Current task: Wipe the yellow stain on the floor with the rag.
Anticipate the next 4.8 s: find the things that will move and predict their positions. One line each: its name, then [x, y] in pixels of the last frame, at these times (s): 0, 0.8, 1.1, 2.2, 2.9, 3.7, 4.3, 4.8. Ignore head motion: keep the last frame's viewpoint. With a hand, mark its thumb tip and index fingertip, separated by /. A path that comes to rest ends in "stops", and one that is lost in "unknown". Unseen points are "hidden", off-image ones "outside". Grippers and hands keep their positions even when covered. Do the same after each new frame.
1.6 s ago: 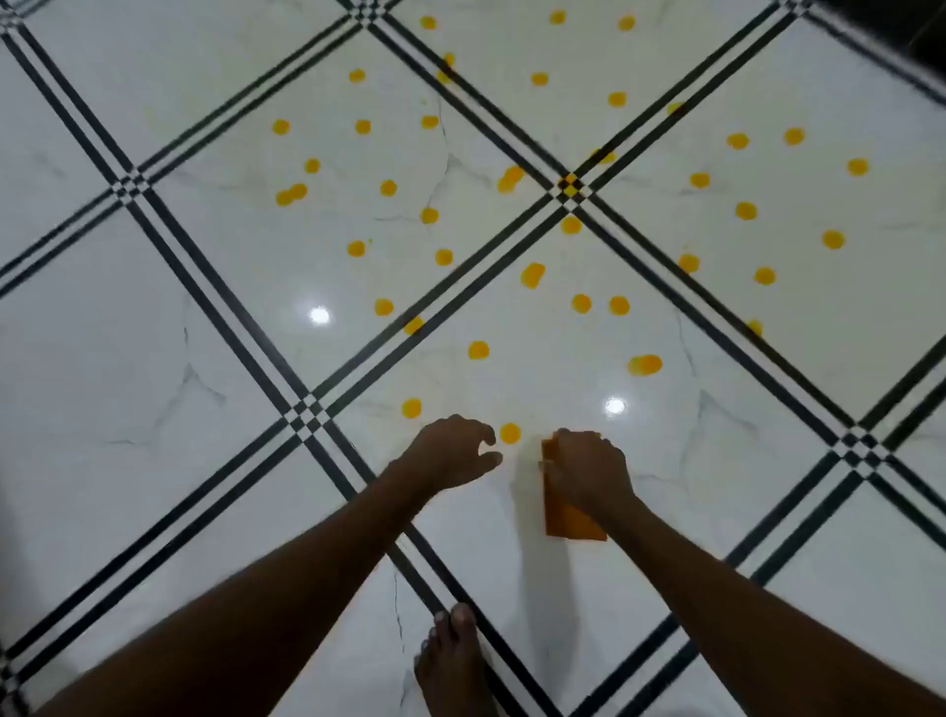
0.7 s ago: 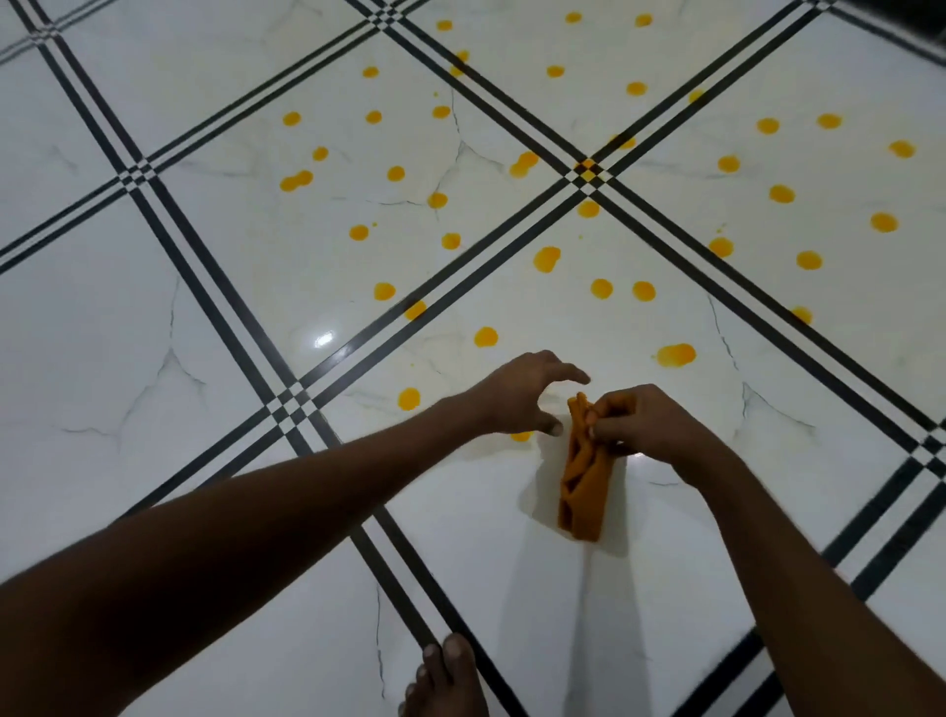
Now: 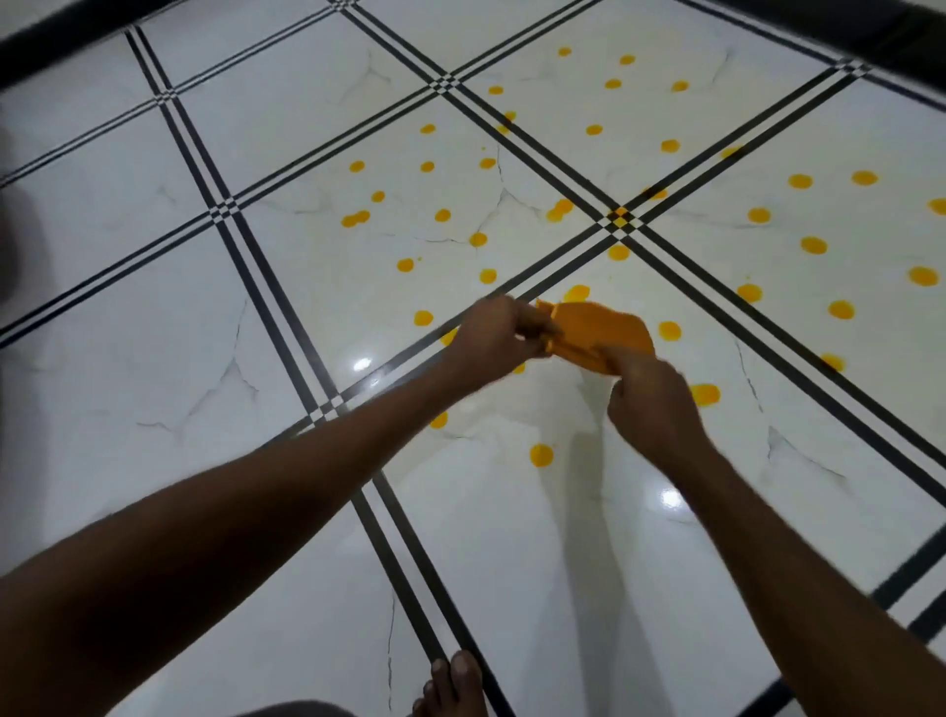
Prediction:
orange rag: [597, 336] [530, 434] [522, 461] [483, 323] [461, 343] [496, 291] [551, 325] [588, 288]
left hand: [544, 347]/[554, 331] [413, 383]/[410, 362] [405, 408]/[386, 365] [388, 382]/[364, 332] [406, 360]/[383, 314] [439, 356]/[409, 293] [484, 343]/[447, 289] [549, 338]/[520, 260]
right hand: [624, 381]/[596, 345] [499, 435]/[511, 383] [486, 466]/[518, 412] [456, 329]/[469, 286] [428, 350]/[440, 302] [486, 288]/[490, 253] [525, 336]/[538, 291] [557, 297]/[569, 259]

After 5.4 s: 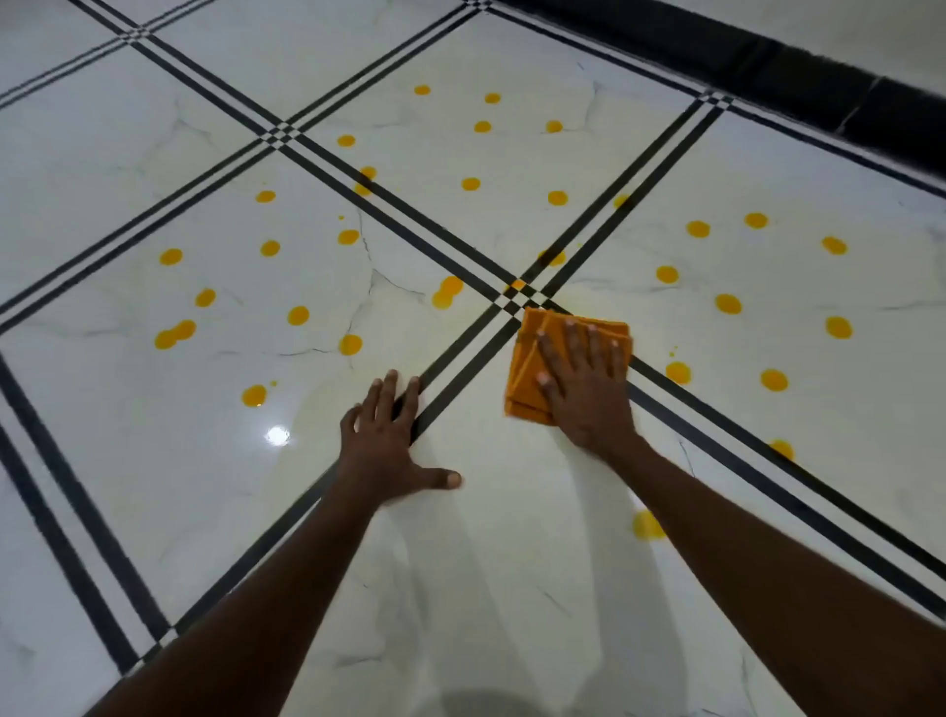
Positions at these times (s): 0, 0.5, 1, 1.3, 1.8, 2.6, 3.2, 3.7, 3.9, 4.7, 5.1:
orange rag: [566, 370] [630, 438] [642, 465] [729, 462] [659, 504] [681, 505] [650, 429] [822, 387] [713, 449] [763, 495] [808, 423]
left hand: [462, 477]/[411, 374] [509, 516]/[456, 388] [554, 541]/[518, 408] [554, 536]/[522, 400] [555, 534]/[527, 399] [547, 531]/[528, 400] [540, 531]/[526, 401] [554, 491]/[526, 393] [575, 436]/[546, 377] [573, 463]/[568, 361] [570, 459]/[567, 360]
right hand: [546, 370]/[553, 332] [593, 446]/[615, 396] [605, 472]/[623, 417] [688, 460]/[718, 419] [614, 511]/[643, 452] [634, 509]/[671, 453] [694, 431]/[706, 442] [748, 404]/[748, 388] [639, 455]/[641, 443] [706, 467]/[750, 428] [754, 399]/[785, 365]

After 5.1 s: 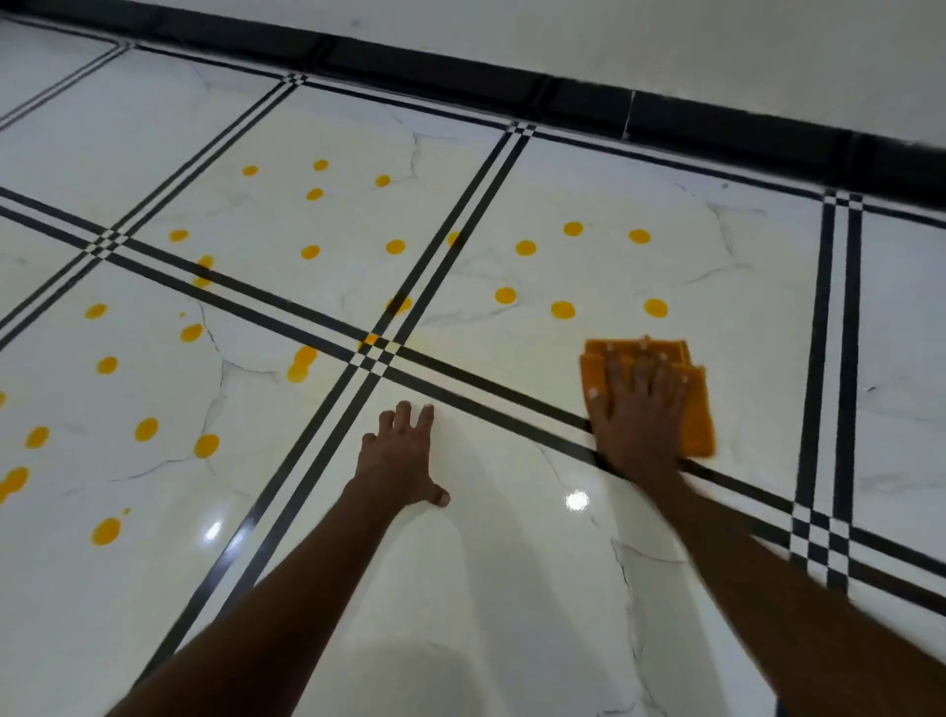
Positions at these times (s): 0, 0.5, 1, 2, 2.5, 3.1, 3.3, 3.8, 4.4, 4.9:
orange rag: [646, 399] [569, 343] [514, 299] [421, 294] [542, 280] [558, 253] [640, 258] [681, 280] [647, 341] [633, 336]
left hand: [446, 497]/[426, 400] [431, 435]/[399, 361] [426, 441]/[361, 360] [418, 436]/[337, 357] [462, 371]/[413, 298] [525, 354]/[484, 271] [524, 355]/[484, 271] [517, 360]/[486, 273] [546, 373]/[520, 286] [536, 367]/[518, 286]
right hand: [598, 390]/[618, 352] [527, 351]/[538, 325] [469, 309]/[481, 279] [396, 316]/[382, 282] [504, 283]/[516, 252] [524, 258]/[528, 237] [602, 248]/[623, 229] [637, 271]/[659, 261] [606, 326]/[636, 300] [587, 322]/[621, 291]

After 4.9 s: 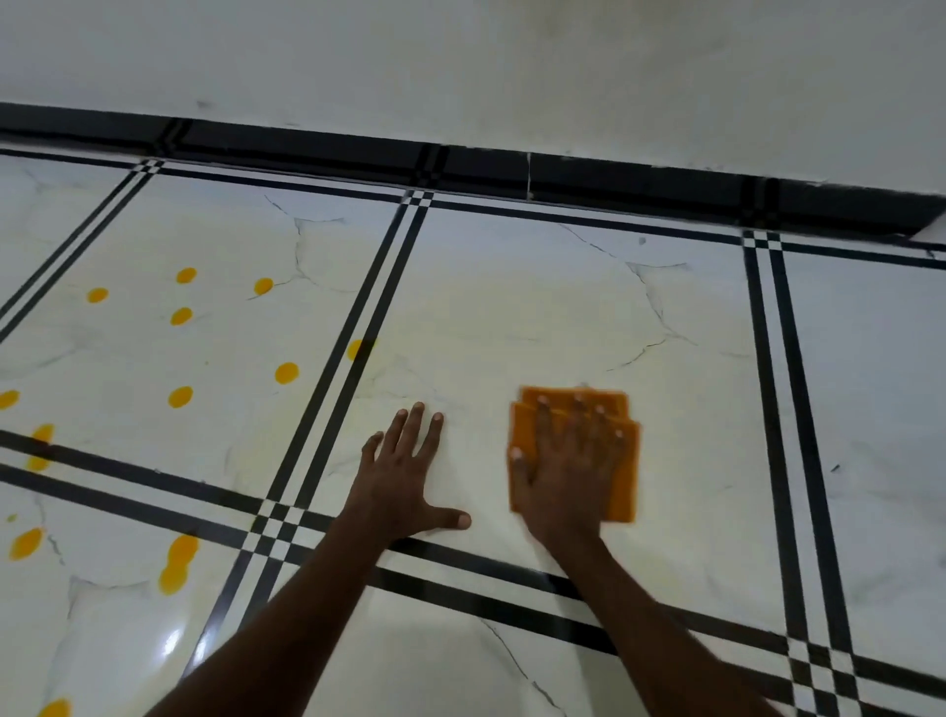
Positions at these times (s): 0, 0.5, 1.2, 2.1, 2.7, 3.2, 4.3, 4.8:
orange rag: [575, 454] [528, 470] [534, 408] [347, 412] [394, 420] [338, 476] [319, 432] [290, 462]
left hand: [470, 515]/[435, 409] [448, 513]/[431, 409] [356, 492]/[292, 416] [321, 516]/[224, 456] [312, 515]/[241, 467] [228, 665]/[155, 626] [202, 690]/[117, 656] [224, 688]/[142, 632]
right hand: [521, 445]/[553, 398] [476, 473]/[502, 417] [480, 407]/[514, 373] [303, 444]/[301, 393] [354, 453]/[352, 403] [303, 527]/[294, 470] [267, 466]/[277, 412] [232, 514]/[240, 443]

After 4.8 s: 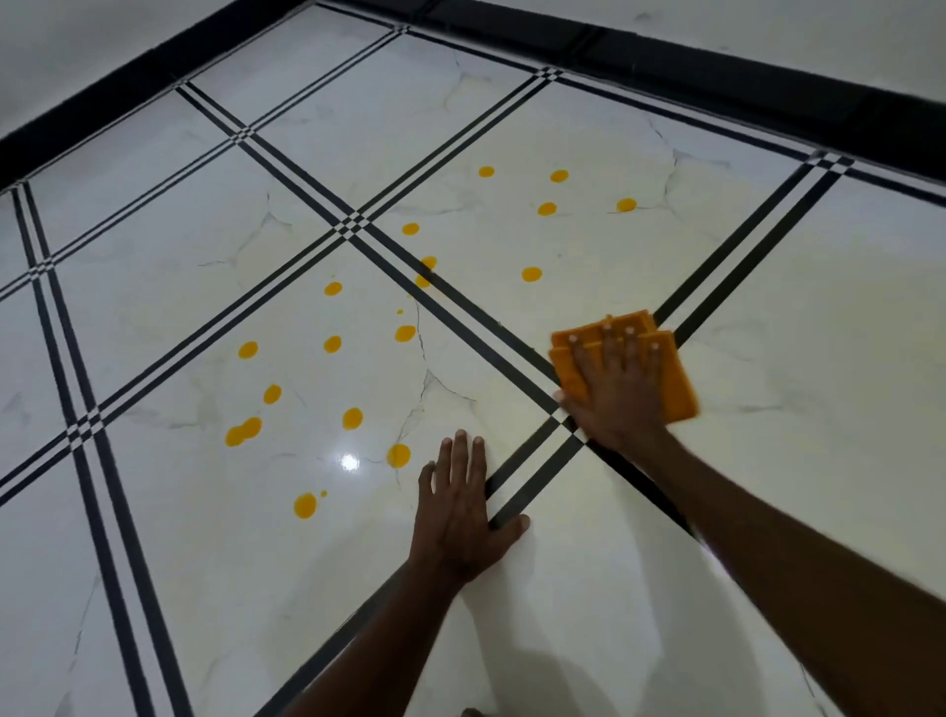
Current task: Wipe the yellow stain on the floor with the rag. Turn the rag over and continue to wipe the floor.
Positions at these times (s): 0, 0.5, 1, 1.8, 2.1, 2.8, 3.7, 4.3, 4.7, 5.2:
orange rag: [622, 373] [626, 344] [578, 211] [513, 133] [621, 206] [689, 138] [601, 218] [497, 324] [485, 404] [449, 362]
left hand: [525, 513]/[477, 437] [517, 485]/[480, 436] [577, 249]/[559, 203] outside outside [537, 40]/[663, 159] [552, 148]/[546, 133] [448, 345]/[451, 331] [395, 391]/[400, 390] [262, 389]/[254, 383]
right hand: [562, 389]/[583, 336] [580, 340]/[586, 308] [598, 121]/[551, 161] [582, 21]/[538, 93] [586, 9]/[594, 61] outside/[790, 4] [709, 137]/[711, 119] [557, 342]/[543, 339] [475, 415]/[487, 384] [431, 379]/[443, 337]

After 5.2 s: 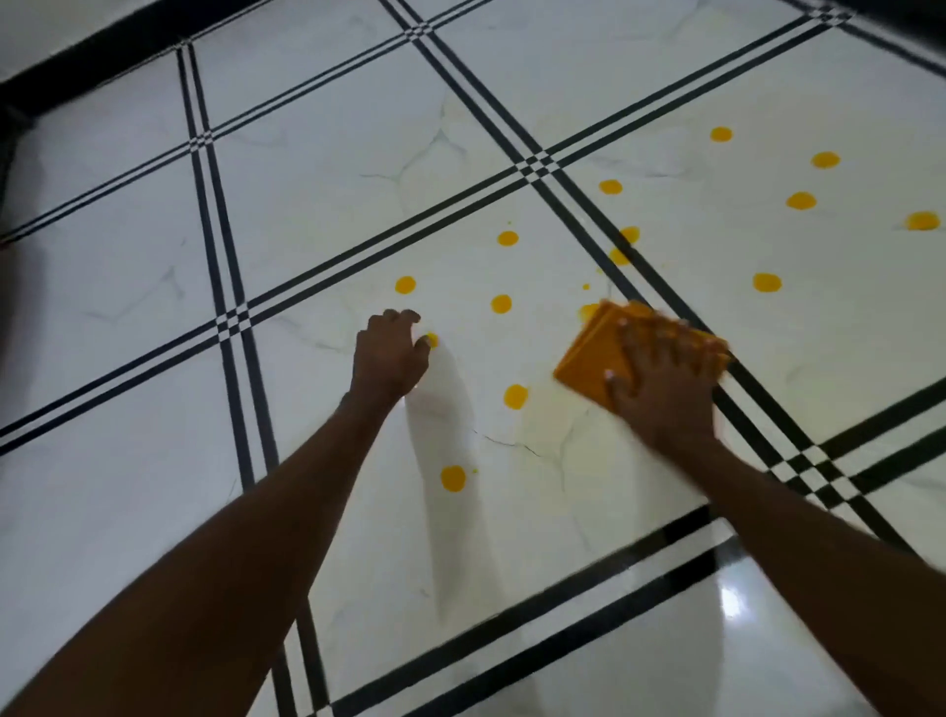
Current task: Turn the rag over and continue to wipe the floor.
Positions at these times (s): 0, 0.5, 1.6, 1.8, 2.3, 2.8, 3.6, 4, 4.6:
orange rag: [639, 362] [609, 348] [422, 422] [415, 300] [415, 278] [352, 352] [441, 286] [450, 284] [555, 250]
left hand: [425, 341]/[411, 328] [370, 360]/[351, 320] [336, 382]/[312, 333] [331, 384]/[312, 334] [331, 379]/[309, 332] [289, 368]/[288, 346] [381, 316]/[362, 288] [411, 333]/[372, 285] [499, 321]/[463, 248]
right hand: [614, 377]/[634, 330] [581, 361]/[608, 313] [393, 456]/[404, 395] [394, 325]/[403, 284] [387, 300]/[400, 259] [332, 377]/[335, 334] [422, 308]/[422, 266] [430, 305]/[433, 258] [535, 266]/[536, 220]

